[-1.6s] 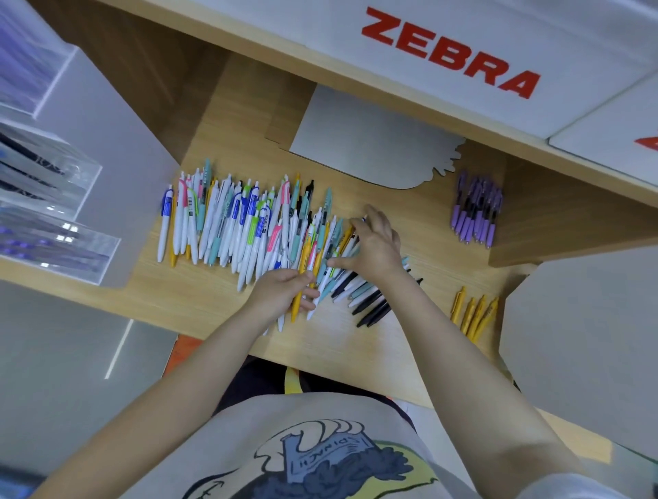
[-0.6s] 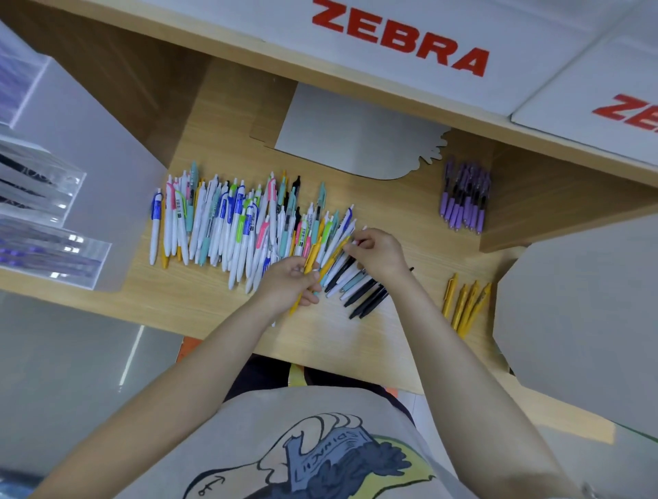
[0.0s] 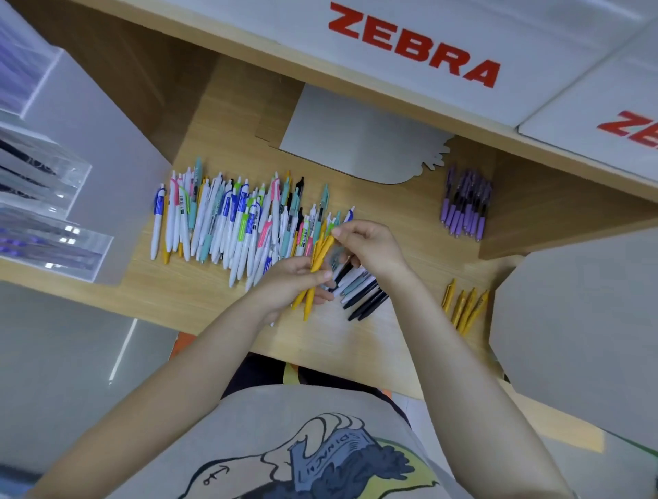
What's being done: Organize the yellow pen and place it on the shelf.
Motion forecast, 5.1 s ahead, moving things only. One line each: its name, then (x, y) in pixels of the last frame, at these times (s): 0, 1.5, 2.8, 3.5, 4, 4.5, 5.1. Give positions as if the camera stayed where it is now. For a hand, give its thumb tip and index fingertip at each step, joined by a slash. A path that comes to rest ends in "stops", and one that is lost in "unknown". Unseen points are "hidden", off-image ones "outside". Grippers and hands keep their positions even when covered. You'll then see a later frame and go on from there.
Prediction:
bunch of yellow pens: (311, 273) (256, 288) (258, 287) (259, 287) (262, 288) (341, 283) (444, 318)
yellow pen: hidden hidden hidden (295, 280) (293, 291) (350, 291) hidden
left hand: (330, 273)/(330, 271) (280, 287)/(282, 287) (278, 284)/(283, 284) (278, 283)/(283, 283) (282, 287)/(287, 287) (350, 291)/(356, 285) (435, 325)/(437, 324)
right hand: (336, 229)/(334, 235) (294, 265)/(305, 225) (294, 261)/(307, 229) (290, 277)/(307, 233) (290, 257)/(298, 255) (366, 256)/(372, 254) (462, 319)/(464, 313)

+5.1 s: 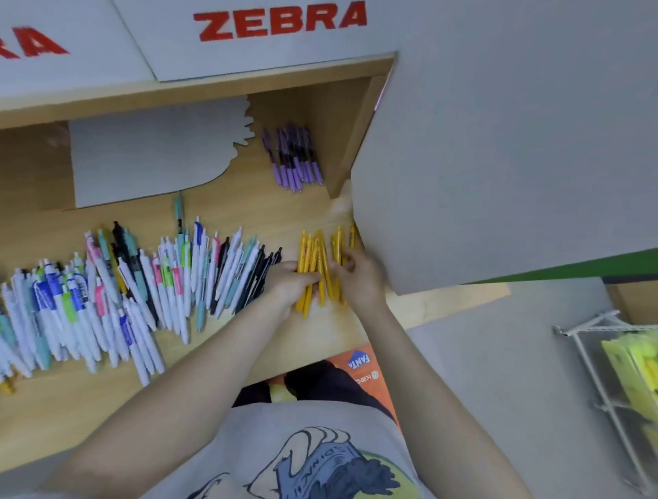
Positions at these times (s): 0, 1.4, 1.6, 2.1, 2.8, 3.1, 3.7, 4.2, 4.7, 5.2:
bunch of yellow pens: (314, 270) (322, 266) (325, 264) (324, 260) (288, 257) stops
left hand: (317, 280)/(318, 277) (307, 280)/(292, 253) (310, 279)/(295, 256) (301, 270)/(289, 254) (131, 313)/(100, 277) (135, 315)/(105, 280) (124, 322)/(104, 288) (143, 324)/(102, 278) (140, 313)/(116, 277) (149, 317)/(110, 274)
right hand: (333, 260)/(337, 253) (341, 279)/(347, 262) (341, 282)/(348, 264) (331, 276)/(344, 259) (152, 303)/(150, 263) (186, 296)/(197, 256) (175, 283)/(173, 254) (103, 270)/(111, 216) (112, 260)/(111, 210) (122, 267)/(118, 211)

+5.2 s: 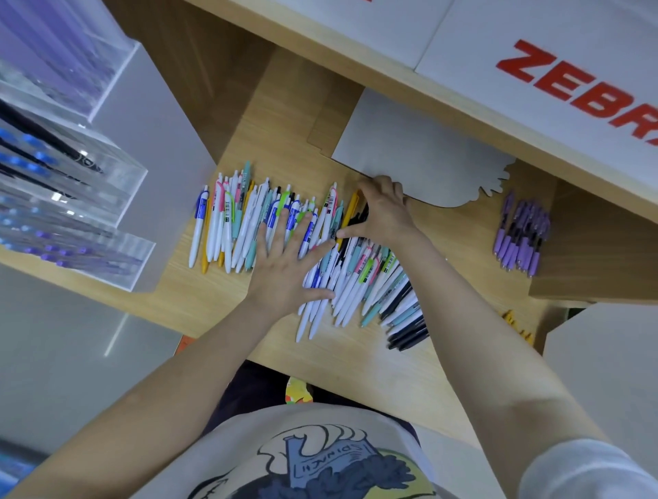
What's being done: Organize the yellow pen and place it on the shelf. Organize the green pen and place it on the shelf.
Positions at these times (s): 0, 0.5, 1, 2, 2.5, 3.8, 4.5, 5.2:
bunch of yellow pens: (518, 327) (518, 327) (518, 327) (518, 327) (518, 327) (518, 327) (499, 358) (504, 340)
yellow pen: (350, 213) (371, 223) (287, 250) (287, 284) (282, 272) (426, 317) (482, 352) hidden
left hand: (334, 292)/(327, 235) (338, 273)/(326, 231) (287, 270)/(292, 280) (292, 276)/(306, 281) (287, 264)/(302, 264) (425, 324)/(427, 325) (477, 354)/(471, 327) (410, 312)/(407, 278)
right hand: (337, 234)/(359, 184) (384, 198)/(394, 192) (305, 241)/(317, 205) (297, 241)/(319, 198) (304, 233)/(323, 206) (436, 308)/(429, 309) (495, 366)/(511, 356) (454, 321)/(466, 303)

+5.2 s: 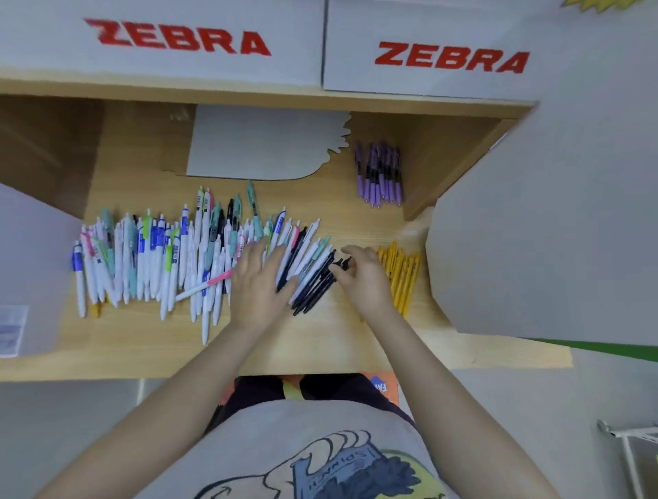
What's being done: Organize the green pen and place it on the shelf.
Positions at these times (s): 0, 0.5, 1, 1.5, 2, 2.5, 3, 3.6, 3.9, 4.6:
bunch of mint green pens: hidden hidden (255, 271) (233, 273) (229, 268) (201, 281) (197, 278) (195, 285) (193, 276) (220, 288)
mint green pen: hidden hidden hidden (235, 209) (235, 209) (235, 209) (235, 209) (232, 220) (221, 230) hidden
left hand: (294, 274)/(281, 246) (298, 287)/(284, 248) (264, 274)/(268, 279) (233, 280)/(243, 280) (237, 263)/(245, 265) (206, 271)/(216, 267) (205, 267)/(213, 266) (201, 275)/(210, 272) (201, 266)/(210, 260) (231, 279)/(238, 272)
right hand: (332, 266)/(343, 247) (309, 261)/(325, 243) (290, 236)/(289, 228) (273, 250)/(286, 239) (237, 215)/(243, 222) (250, 211)/(259, 220) (230, 233)/(234, 242) (225, 226)/(234, 228) (222, 236)/(225, 244) (253, 249)/(266, 213)

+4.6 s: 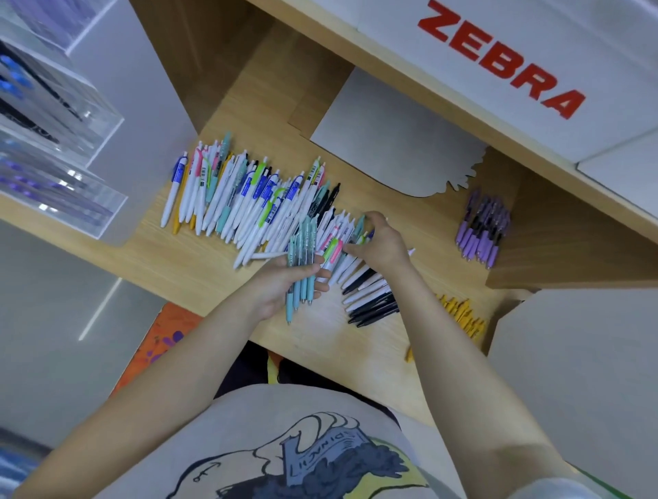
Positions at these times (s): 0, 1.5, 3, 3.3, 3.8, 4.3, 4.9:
bunch of mint green pens: (301, 268) (258, 261) (192, 241) (188, 240) (177, 220) (168, 216) (165, 212)
mint green pen: hidden (225, 206) (233, 191) (226, 197) (196, 198) hidden hidden
left hand: (318, 265)/(323, 259) (278, 252)/(283, 249) (207, 238)/(215, 235) (202, 237)/(212, 233) (189, 214)/(205, 214) (186, 211)/(192, 208) (183, 213)/(190, 201)
right hand: (341, 243)/(366, 214) (305, 213)/(328, 179) (229, 182)/(244, 154) (231, 165)/(239, 160) (197, 160)/(206, 157) (208, 161)/(231, 126) (213, 127)/(222, 122)

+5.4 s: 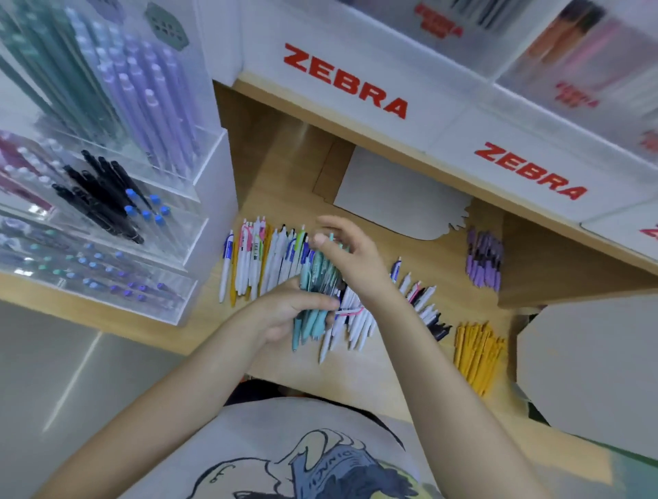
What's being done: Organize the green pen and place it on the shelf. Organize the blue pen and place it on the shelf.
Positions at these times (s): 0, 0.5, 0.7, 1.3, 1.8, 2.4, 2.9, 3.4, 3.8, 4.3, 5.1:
bunch of mint green pens: (316, 293) (357, 257) (382, 267) (447, 301) (452, 258) (430, 233) (437, 227) (438, 228) (441, 238) (441, 238) (438, 230)
bunch of black pens: (438, 328) (438, 328) (438, 328) (438, 328) (438, 328) (438, 328) (438, 328) (438, 328) (421, 347) (410, 320) (421, 331)
left hand: (338, 306)/(332, 294) (382, 250)/(378, 249) (409, 270)/(404, 267) (465, 304)/(474, 312) (413, 295)/(399, 264) (405, 298)/(392, 265) (402, 297)/(392, 264) (392, 297)/(386, 268) (379, 306)/(373, 280) (367, 288)/(349, 267) (367, 291)/(354, 261)
right hand: (315, 238)/(316, 226) (396, 268)/(369, 269) (413, 275)/(388, 267) (435, 320)/(428, 306) (438, 269)/(438, 272) (423, 244)/(439, 243) (429, 242)/(436, 223) (434, 245)/(442, 224) (422, 324)/(436, 305) (398, 315)/(411, 290) (408, 255)/(413, 236)

